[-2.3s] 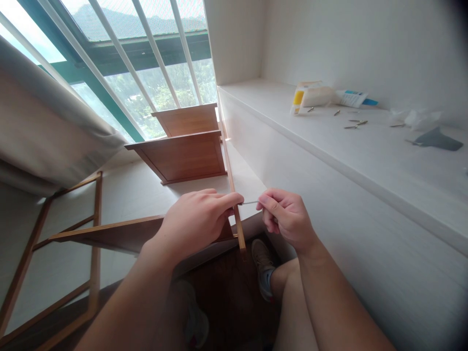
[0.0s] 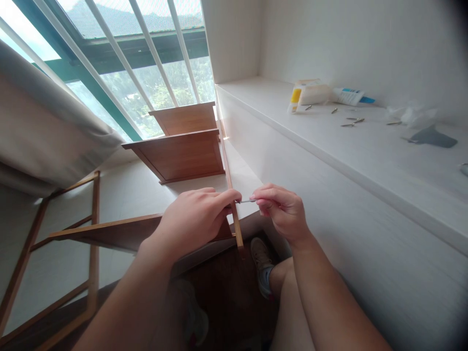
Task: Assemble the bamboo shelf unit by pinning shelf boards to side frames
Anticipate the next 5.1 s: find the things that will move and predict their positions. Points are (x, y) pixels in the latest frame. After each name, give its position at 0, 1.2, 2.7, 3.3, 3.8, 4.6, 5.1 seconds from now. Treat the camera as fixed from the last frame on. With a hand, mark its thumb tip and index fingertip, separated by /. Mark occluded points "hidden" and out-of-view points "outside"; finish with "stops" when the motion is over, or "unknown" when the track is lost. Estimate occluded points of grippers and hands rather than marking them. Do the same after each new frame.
small metal hex key: (249, 202) (256, 194) (249, 201) (250, 201) (263, 193) (250, 200) (249, 201)
right hand: (260, 200)/(252, 201) (269, 191)/(262, 200) (258, 201)/(252, 201) (259, 196)/(254, 203) (272, 191)/(267, 197) (258, 199)/(253, 200) (261, 199)/(253, 201)

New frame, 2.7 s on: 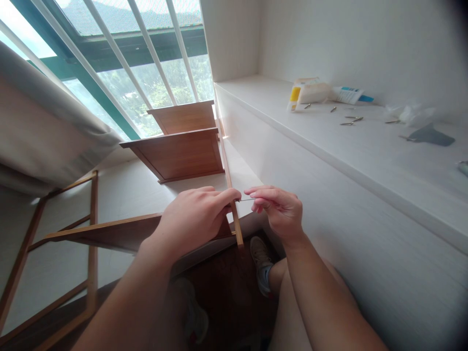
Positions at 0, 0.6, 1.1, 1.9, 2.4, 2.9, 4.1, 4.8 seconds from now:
small metal hex key: (249, 200) (249, 199) (262, 192) (249, 199) (248, 200) (248, 199) (250, 198) (254, 195)
right hand: (258, 200)/(252, 199) (258, 195)/(253, 202) (272, 190)/(266, 196) (258, 197)/(253, 198) (260, 197)/(252, 200) (258, 200)/(251, 198) (259, 191)/(252, 200) (265, 190)/(260, 195)

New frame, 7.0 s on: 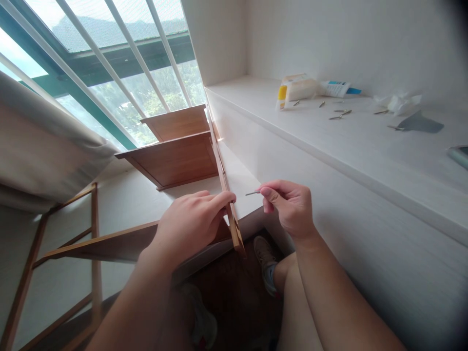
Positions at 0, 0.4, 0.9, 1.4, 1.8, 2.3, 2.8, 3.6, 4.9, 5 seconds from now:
small metal hex key: (254, 193) (242, 200) stops
right hand: (261, 190)/(257, 194) (250, 198)/(245, 198) (250, 197)/(245, 195) (251, 198)/(246, 198) (248, 194)/(244, 202) (253, 194)/(251, 199) (250, 196)/(245, 196) stops

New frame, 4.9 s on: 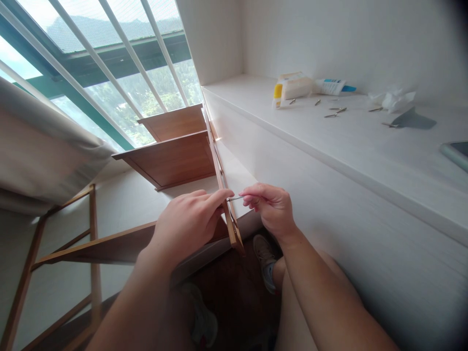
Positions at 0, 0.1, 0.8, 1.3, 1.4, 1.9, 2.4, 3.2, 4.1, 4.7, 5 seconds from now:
small metal hex key: (237, 198) (237, 198) (238, 199) (239, 198) (239, 198) (252, 186) (239, 197) (239, 199) (252, 188) (238, 198) (238, 198)
right hand: (247, 196)/(241, 196) (248, 196)/(240, 197) (245, 194)/(242, 201) (246, 194)/(245, 203) (246, 193)/(244, 203) (260, 182)/(255, 194) (245, 195)/(242, 197) (245, 195)/(246, 204) (259, 185)/(260, 194) (247, 197)/(249, 204) (246, 197)/(246, 201)

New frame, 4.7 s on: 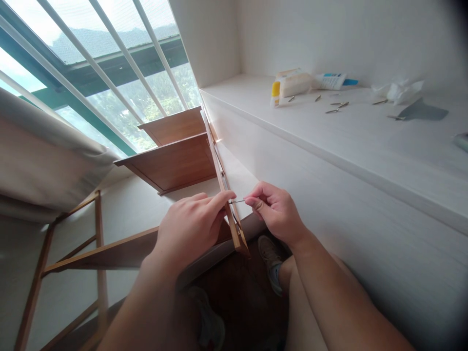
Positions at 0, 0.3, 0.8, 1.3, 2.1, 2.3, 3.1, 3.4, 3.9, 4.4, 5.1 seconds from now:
right hand: (248, 199)/(251, 206) (247, 199)/(247, 204) (244, 193)/(250, 203) (248, 193)/(254, 202) (245, 200)/(247, 204) (245, 198)/(246, 203) (246, 191)/(251, 204) (250, 188)/(253, 200) (244, 195)/(250, 204) (245, 197)/(250, 205) (244, 192)/(249, 203)

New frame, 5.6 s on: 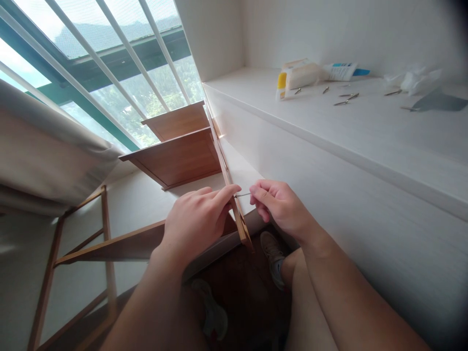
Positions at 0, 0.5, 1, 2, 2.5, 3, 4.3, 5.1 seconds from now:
small metal hex key: (244, 194) (245, 194) (247, 191) (245, 194) (245, 194) (253, 184) (251, 187) (245, 195)
right hand: (252, 187)/(252, 204) (256, 188)/(254, 202) (258, 185)/(254, 196) (256, 193)/(251, 193) (254, 193)/(249, 197) (264, 181)/(257, 189) (263, 185)/(256, 187) (255, 194)/(250, 196)

